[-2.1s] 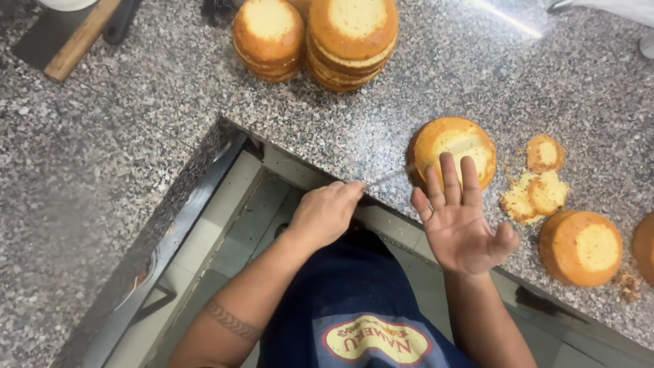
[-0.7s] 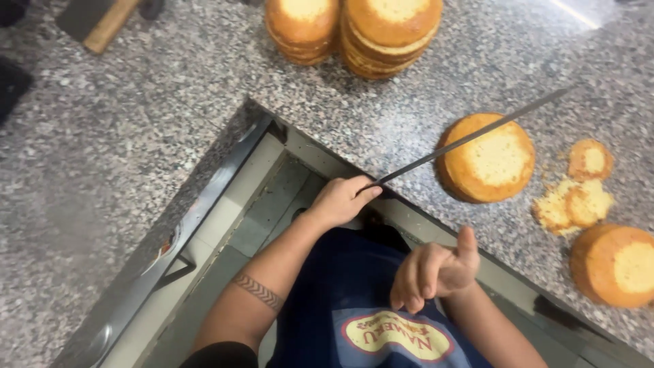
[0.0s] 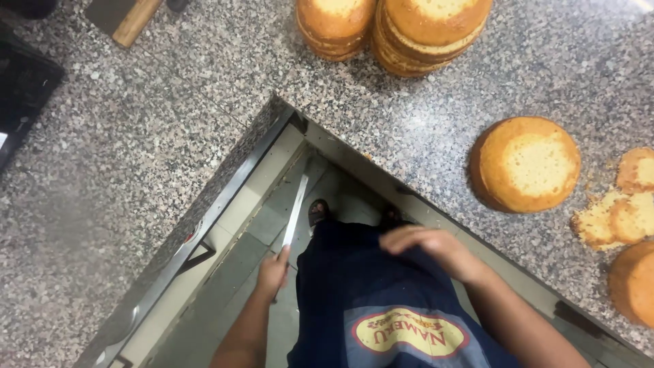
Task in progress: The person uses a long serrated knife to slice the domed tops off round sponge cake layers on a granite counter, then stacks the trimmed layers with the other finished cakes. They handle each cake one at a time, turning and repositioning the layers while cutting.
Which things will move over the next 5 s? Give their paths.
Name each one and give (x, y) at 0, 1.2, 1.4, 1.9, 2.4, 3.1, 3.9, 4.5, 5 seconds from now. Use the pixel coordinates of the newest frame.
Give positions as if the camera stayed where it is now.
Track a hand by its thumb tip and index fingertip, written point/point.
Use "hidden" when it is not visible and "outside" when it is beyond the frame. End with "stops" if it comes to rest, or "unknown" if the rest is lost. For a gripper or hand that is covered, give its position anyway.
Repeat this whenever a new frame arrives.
long serrated knife: (295, 213) (436, 223) (438, 222) (417, 210) (446, 173) (413, 177) (428, 159) (460, 161) (452, 172)
left hand: (290, 245)/(290, 267) (370, 259)/(346, 267) (372, 255)/(353, 261) (358, 254)/(349, 253) (380, 254)/(379, 228) (359, 243)/(356, 225) (361, 244)/(362, 219) (376, 244)/(373, 224) (400, 238)/(402, 208)
right hand: (422, 243)/(395, 247) outside outside outside (629, 196)/(637, 198) outside outside (566, 142)/(562, 136) (591, 175)/(588, 168)

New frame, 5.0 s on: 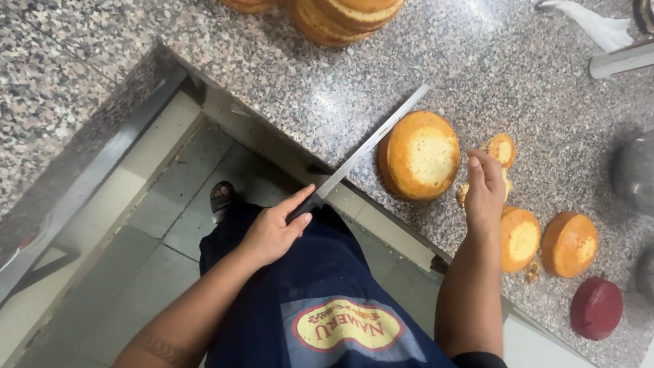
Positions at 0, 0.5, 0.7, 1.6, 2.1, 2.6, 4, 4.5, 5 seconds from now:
long serrated knife: (364, 149) (361, 156) (343, 173) (347, 168) (358, 162) (359, 167) (384, 158) (379, 167) (386, 178)
round sponge cake: (419, 155) (419, 155) (419, 159) (413, 162) (415, 158) (412, 156) (419, 144) stops
left hand: (308, 218)/(312, 186) (300, 228)/(303, 196) (283, 238)/(288, 205) (284, 220)/(294, 189) (293, 211)/(306, 180) (291, 217)/(304, 187) (335, 190)/(351, 165) (325, 200)/(342, 174) (327, 205)/(344, 181)
right hand: (473, 161)/(470, 154) (458, 158)/(458, 151) (433, 145)/(449, 125) (423, 141)/(449, 123) (436, 138)/(459, 126) (436, 137)/(456, 126) (444, 152)/(472, 147) (438, 152)/(467, 151) (445, 152)/(475, 156)

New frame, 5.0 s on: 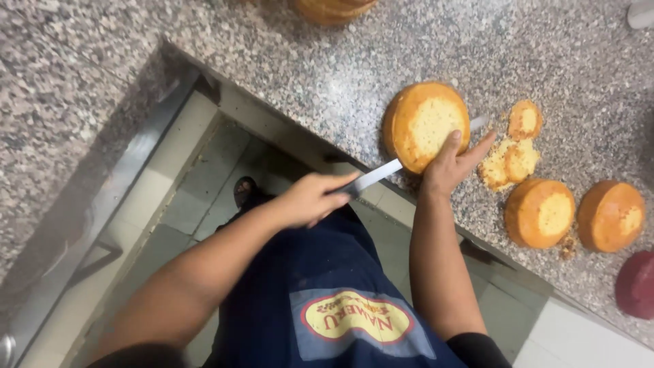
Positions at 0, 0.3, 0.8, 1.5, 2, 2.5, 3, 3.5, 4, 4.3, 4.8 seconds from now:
long serrated knife: (395, 166) (403, 168) (409, 171) (376, 191) (353, 195) (330, 200) (336, 132) (365, 165) (349, 124) (356, 130) (337, 148)
round sponge cake: (427, 127) (428, 127) (431, 127) (436, 135) (443, 138) (426, 139) (426, 139) (426, 139) (417, 134) (416, 132) (406, 134)
domed sponge cake top slice: hidden hidden hidden hidden (427, 134) (421, 134) (463, 109) outside stops
left hand: (339, 199)/(354, 173) (359, 196)/(373, 171) (356, 200)/(369, 177) (292, 225)/(310, 201) unknown
right hand: (458, 131)/(492, 131) (453, 135)/(490, 132) (453, 135)/(492, 133) (452, 146)/(490, 142) (454, 147)/(483, 142) (466, 125)/(482, 118) (505, 101)/(509, 83) (528, 76)/(559, 49) (403, 124)/(425, 93) (402, 123)/(426, 93) (401, 132)/(428, 99)

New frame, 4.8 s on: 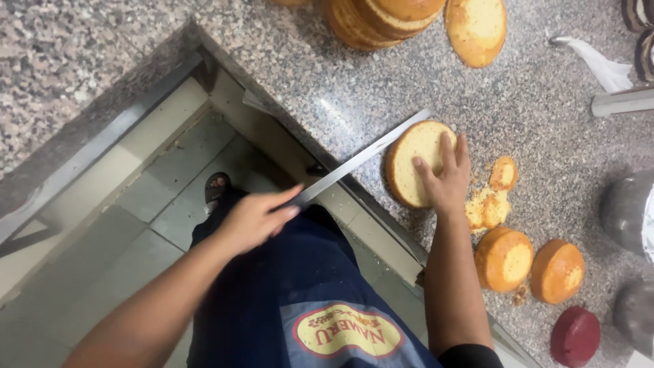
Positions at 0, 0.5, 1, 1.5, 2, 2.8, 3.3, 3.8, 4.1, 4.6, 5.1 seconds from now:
long serrated knife: (358, 159) (372, 157) (387, 160) (388, 163) (392, 163) (367, 150) (356, 171) (368, 164) (393, 168) (392, 182) (380, 191)
round sponge cake: (422, 164) (425, 165) (426, 168) (426, 169) (430, 165) (437, 166) (435, 166) (435, 160) (436, 156) (431, 159) (430, 158)
left hand: (298, 211)/(304, 185) (308, 209)/(315, 183) (325, 196)/(334, 173) (333, 191)/(345, 170) (345, 181)/(356, 162) (287, 173)/(304, 152) (284, 190)/(302, 170) (293, 182)/(313, 162) (334, 187)/(351, 168) (331, 203)/(347, 183) (313, 210)/(331, 190)
right hand: (415, 160)/(445, 136) (417, 161)/(448, 142) (422, 160)/(453, 150) (419, 172)/(451, 161) (421, 178)/(451, 169) (451, 176)/(482, 176) (449, 169)/(483, 168) (449, 168)/(481, 168) (452, 167)/(484, 168) (457, 171)/(488, 172) (458, 170)/(489, 173)

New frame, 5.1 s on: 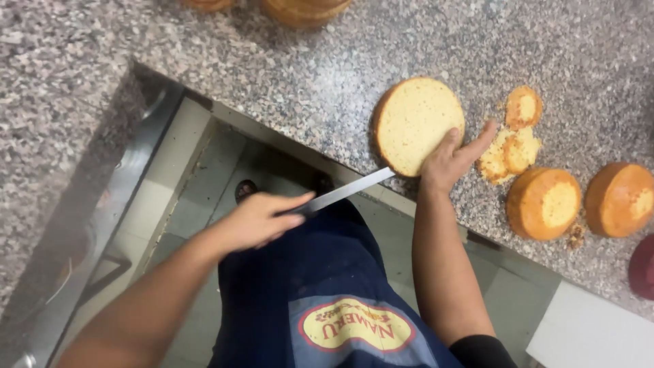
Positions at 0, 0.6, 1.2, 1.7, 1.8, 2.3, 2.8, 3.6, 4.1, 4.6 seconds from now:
long serrated knife: (368, 181) (354, 188) (388, 182) (365, 222) (373, 231) (337, 102) (322, 109) (422, 19) (351, 166) (291, 182)
domed sponge cake top slice: outside outside outside outside outside outside outside outside (439, 112) (427, 126)
flat sponge cake slice: hidden hidden hidden (425, 123) (428, 124) (583, 79) (423, 127) (421, 123) hidden hidden
left hand: (305, 219)/(320, 194) (285, 227)/(300, 204) (313, 223)/(326, 197) (264, 258)/(280, 231) (271, 260)/(289, 234) (263, 199)/(266, 172) (257, 200)/(257, 173) (367, 86)/(369, 79) (285, 225)/(291, 207) (190, 261)/(203, 240)
right hand: (456, 127)/(493, 120) (454, 130)/(492, 125) (457, 127)/(491, 122) (440, 121)/(471, 103) (446, 122)/(458, 111) (610, 85)/(620, 60) (451, 121)/(457, 108) (495, 179)/(511, 169) (487, 150)/(497, 138) (417, 97)/(431, 80)

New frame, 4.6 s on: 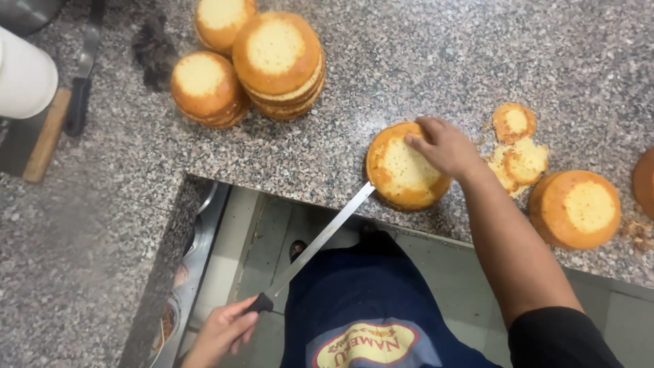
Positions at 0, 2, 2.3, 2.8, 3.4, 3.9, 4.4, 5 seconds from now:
long serrated knife: (325, 235) (378, 49) (458, 93) (323, 266) (330, 198) (437, 166) (440, 177) (357, 182)
round sponge cake: (409, 168) hidden hidden (454, 7) (352, 21) stops
left hand: (253, 316)/(263, 298) (375, 100)/(371, 86) (416, 149)/(426, 121) (331, 309)/(316, 292) (341, 284)/(323, 258) (408, 238)/(404, 212) (420, 248)/(410, 221) (375, 253)/(360, 228)

